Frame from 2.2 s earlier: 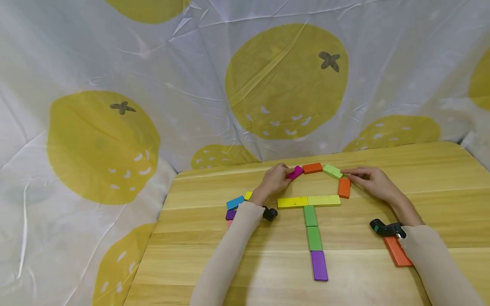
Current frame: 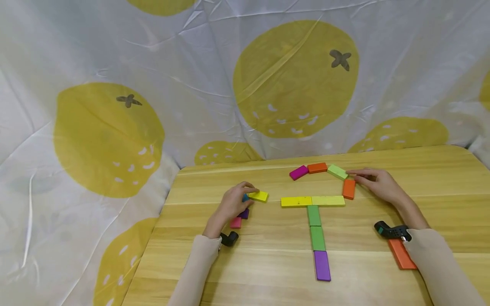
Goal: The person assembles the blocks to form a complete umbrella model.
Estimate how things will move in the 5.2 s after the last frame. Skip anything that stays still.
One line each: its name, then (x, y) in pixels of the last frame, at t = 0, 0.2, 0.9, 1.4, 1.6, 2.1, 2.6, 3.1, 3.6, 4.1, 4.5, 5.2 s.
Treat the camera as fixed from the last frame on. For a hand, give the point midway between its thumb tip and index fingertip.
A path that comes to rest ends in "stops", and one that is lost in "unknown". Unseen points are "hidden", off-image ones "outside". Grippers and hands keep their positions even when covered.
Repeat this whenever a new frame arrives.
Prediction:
short yellow block: (259, 196) (260, 194) (282, 181) (287, 181) stops
blue block: (246, 198) (246, 198) (246, 198) (246, 198) (246, 198) (246, 198) (243, 199) (240, 200) (250, 199) (250, 199) (267, 203) (275, 195)
left hand: (251, 197) (254, 196) (278, 184) (283, 185) (283, 185) (282, 185) (249, 192) (235, 200) (246, 201) (247, 201) (263, 205) (272, 196)

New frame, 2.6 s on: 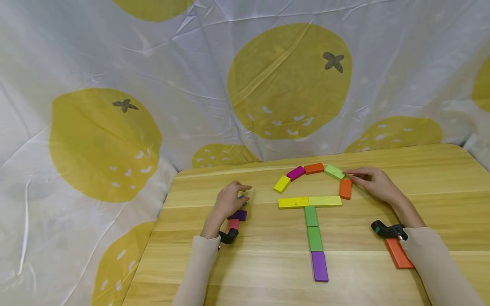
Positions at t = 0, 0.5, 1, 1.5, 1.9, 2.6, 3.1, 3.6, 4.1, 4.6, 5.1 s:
blue block: (237, 202) (236, 203) (246, 202) (247, 201) (263, 205) (272, 197) (272, 196) stops
left hand: (247, 194) (232, 202) (243, 203) (244, 203) (261, 206) (269, 198) stops

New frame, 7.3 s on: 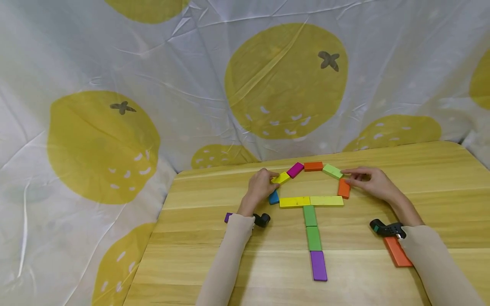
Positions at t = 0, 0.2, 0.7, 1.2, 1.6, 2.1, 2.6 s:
left hand: (276, 180) (281, 176) (291, 170) (290, 171) (291, 171) (305, 166) (305, 165)

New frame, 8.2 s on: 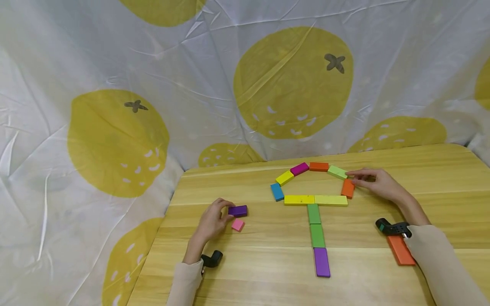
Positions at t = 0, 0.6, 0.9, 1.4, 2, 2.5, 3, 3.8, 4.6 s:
dark purple block: (238, 211) (300, 286) (306, 291) (313, 287) (314, 285) (311, 281) (311, 281) (312, 282) hidden
left hand: (230, 213) (290, 286) (296, 291) (303, 288) (305, 287) (302, 283) (302, 283) (314, 276) (400, 265)

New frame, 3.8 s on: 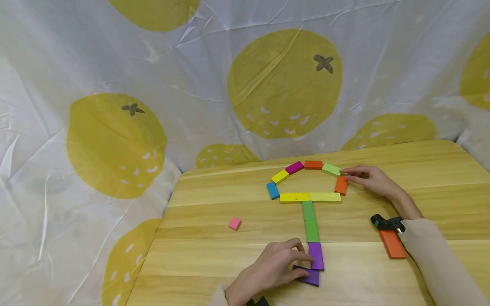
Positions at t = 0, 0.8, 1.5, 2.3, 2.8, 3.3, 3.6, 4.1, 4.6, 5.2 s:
orange block: (393, 244) (394, 248) (376, 274) (373, 284) (373, 285) (374, 287) (375, 288) (375, 288) (371, 292) (295, 259)
left hand: (309, 270) (391, 258) (372, 271) (369, 280) (366, 279) (368, 282) (368, 286) (368, 286) (364, 290) (290, 261)

